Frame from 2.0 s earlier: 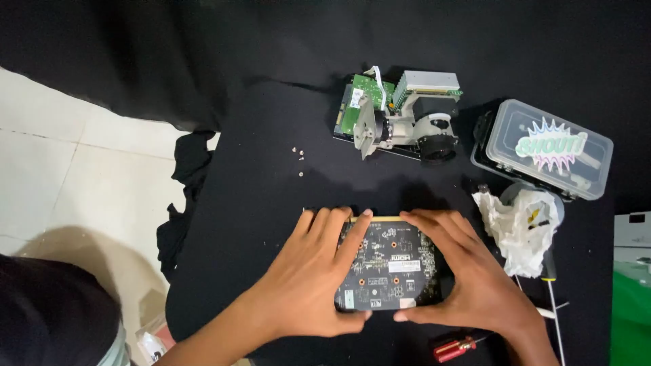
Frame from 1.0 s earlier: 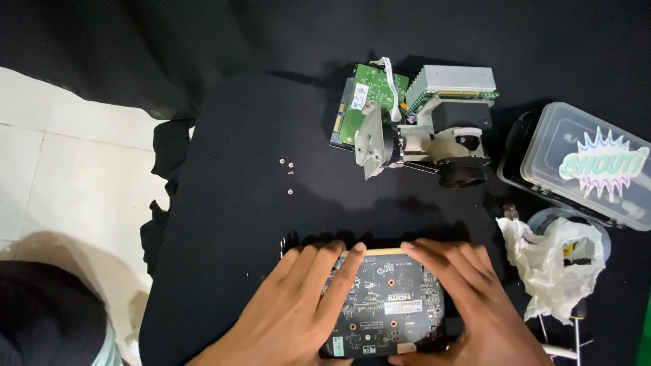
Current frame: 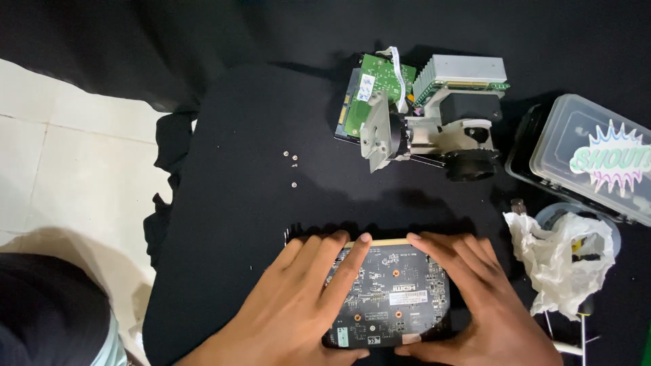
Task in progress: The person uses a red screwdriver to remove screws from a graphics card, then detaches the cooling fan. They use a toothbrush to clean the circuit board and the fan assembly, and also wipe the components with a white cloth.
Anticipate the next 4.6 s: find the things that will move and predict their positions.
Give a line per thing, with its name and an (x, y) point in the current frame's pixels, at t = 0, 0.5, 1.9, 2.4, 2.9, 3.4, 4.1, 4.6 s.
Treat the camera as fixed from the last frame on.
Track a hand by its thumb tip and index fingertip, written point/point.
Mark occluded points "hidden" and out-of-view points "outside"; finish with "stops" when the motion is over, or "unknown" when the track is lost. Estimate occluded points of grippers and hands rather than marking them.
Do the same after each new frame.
black graphics card: (376, 294) (377, 294) (371, 310) (360, 314) (367, 300) (373, 297) stops
small silver screw: (294, 158) (294, 158) (294, 158) (325, 193) (358, 231) (394, 271) stops
left hand: (376, 354)/(368, 238) (381, 355)/(374, 247) (373, 362)/(371, 256) outside/(364, 257) (374, 360)/(366, 250) (373, 351)/(370, 251) stops
right hand: (396, 343)/(406, 235) (398, 346)/(405, 234) (347, 196)/(350, 218) (311, 162)/(323, 176) (324, 206)/(333, 222) (403, 280)/(393, 280) (408, 272)/(409, 288) (405, 272)/(408, 288)

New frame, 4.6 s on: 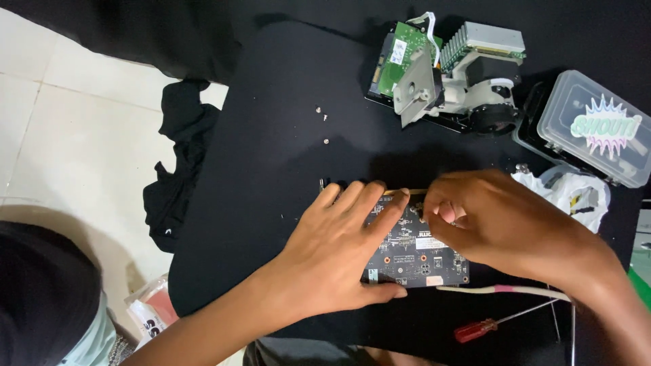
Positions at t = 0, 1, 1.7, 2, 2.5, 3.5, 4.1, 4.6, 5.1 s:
red-handled screwdriver: (496, 322) (496, 322) (496, 322) (503, 331) outside (613, 241) (549, 221) (561, 215) (570, 224)
right hand: (433, 220)/(434, 236) (597, 333)/(599, 325) (544, 275)/(554, 273) (499, 353)/(479, 332) outside outside (563, 228)/(624, 221) (593, 214)/(638, 152) (587, 210)/outside

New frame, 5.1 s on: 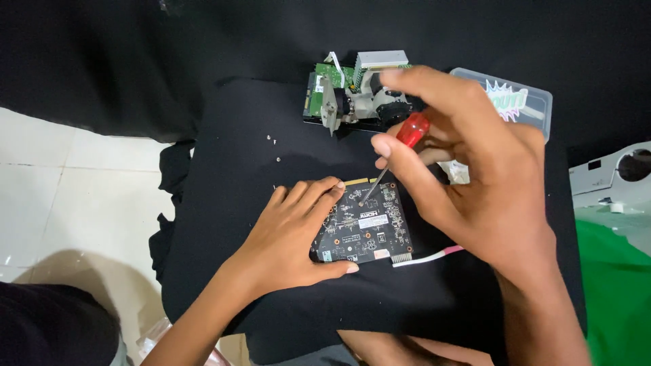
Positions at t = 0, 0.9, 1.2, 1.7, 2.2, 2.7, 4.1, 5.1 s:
red-handled screwdriver: (393, 159) (379, 168) (394, 163) (399, 169) (385, 162) (385, 168) (430, 124) (418, 110)
left hand: (353, 267)/(341, 192) (354, 267)/(341, 191) (353, 267)/(341, 191) (353, 266)/(342, 192) (354, 268)/(342, 191) (354, 268)/(342, 191) (329, 205)/(318, 175) (280, 159)/(282, 161)
right hand: (378, 142)/(388, 86) (398, 153)/(365, 113) (366, 148)/(388, 140) (367, 160)/(398, 166) (383, 153)/(379, 143) (381, 158)/(373, 139) (453, 80)/(451, 78) (437, 83)/(449, 53)

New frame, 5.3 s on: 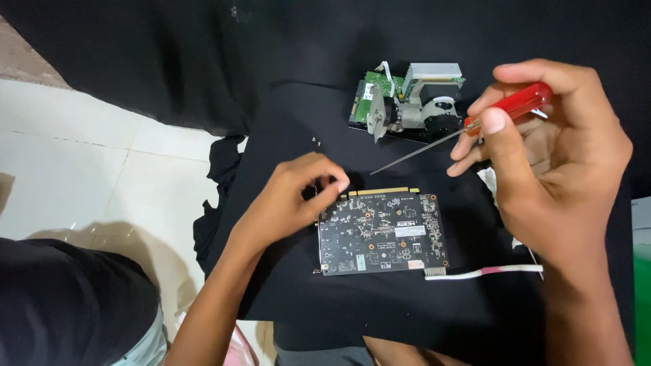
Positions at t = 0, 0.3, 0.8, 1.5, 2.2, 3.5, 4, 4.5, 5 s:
red-handled screwdriver: (464, 130) (477, 126) (499, 121) (480, 152) (438, 167) (396, 186) (393, 190) (378, 176) (376, 190)
small silver screw: (345, 186) (373, 215) (386, 213) (383, 211) (373, 212) hidden hidden hidden hidden
left hand: (343, 186)/(346, 190) (362, 225)/(368, 222) (365, 221)/(370, 216) (365, 219)/(373, 215) (365, 218)/(368, 216) (371, 214)/(368, 210) (365, 212)/(372, 205) (369, 216)/(372, 213) (369, 218)/(378, 211)
right hand: (489, 107)/(501, 77) (501, 103)/(518, 71) (529, 93)/(547, 63) (488, 130)/(489, 101) (442, 153)/(438, 133) (370, 186)/(391, 184) (353, 192)/(401, 197) (369, 198)/(374, 192) (370, 202)/(380, 208)

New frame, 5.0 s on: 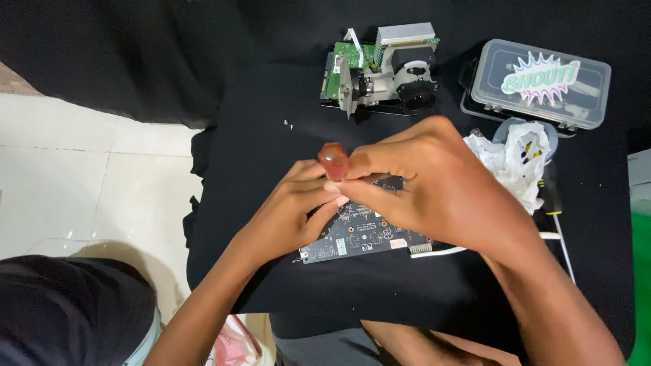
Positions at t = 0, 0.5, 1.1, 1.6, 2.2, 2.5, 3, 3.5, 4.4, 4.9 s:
red-handled screwdriver: (336, 171) (352, 177) (374, 108) (487, 42) (472, 50) (471, 49) (470, 48) (484, 42) (480, 50) (400, 137)
small silver screw: (286, 122) (286, 122) (286, 122) (284, 125) (286, 129) (285, 127) (286, 129) (296, 144) hidden hidden
left hand: (345, 201)/(354, 192) (346, 202)/(363, 190) (266, 132)/(276, 117) (280, 126)/(284, 118) (284, 131)/(287, 129) (280, 131)/(287, 124) (284, 129)/(286, 126) (289, 145)/(291, 148) (349, 238)/(349, 233) (345, 245)/(351, 232)
right hand: (329, 185)/(343, 190) (344, 205)/(345, 201) (348, 153)/(351, 155) (446, 65)/outside (440, 70)/(477, 5) (440, 71)/(475, 10) (438, 71)/(468, 9) (454, 62)/(485, 6) (455, 67)/outside (385, 171)/(378, 140)

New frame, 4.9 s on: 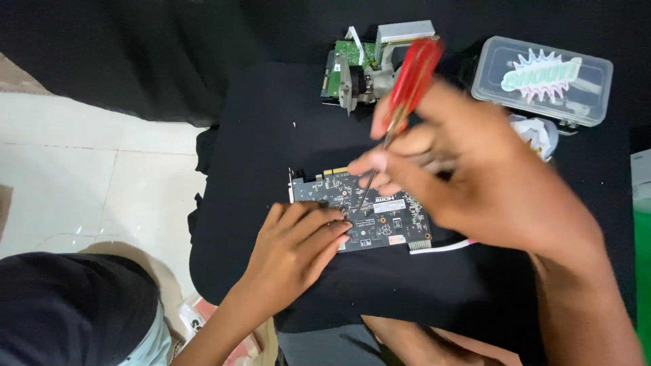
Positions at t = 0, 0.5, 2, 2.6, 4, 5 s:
red-handled screwdriver: (393, 130) (366, 163) (349, 200) (338, 210) (366, 217) (379, 142)
small silver screw: hidden (347, 225) hidden hidden hidden (338, 240)
left hand: (342, 239)/(349, 227) (342, 235)/(345, 227) (350, 230)/(345, 220) (342, 234)/(350, 228) (344, 231)/(347, 233) (284, 154)/(286, 122)
right hand: (378, 164)/(371, 133) (353, 183)/(360, 185) (334, 212)/(368, 221) (333, 227)/(341, 231) (353, 241)/(336, 210) (360, 184)/(359, 150)

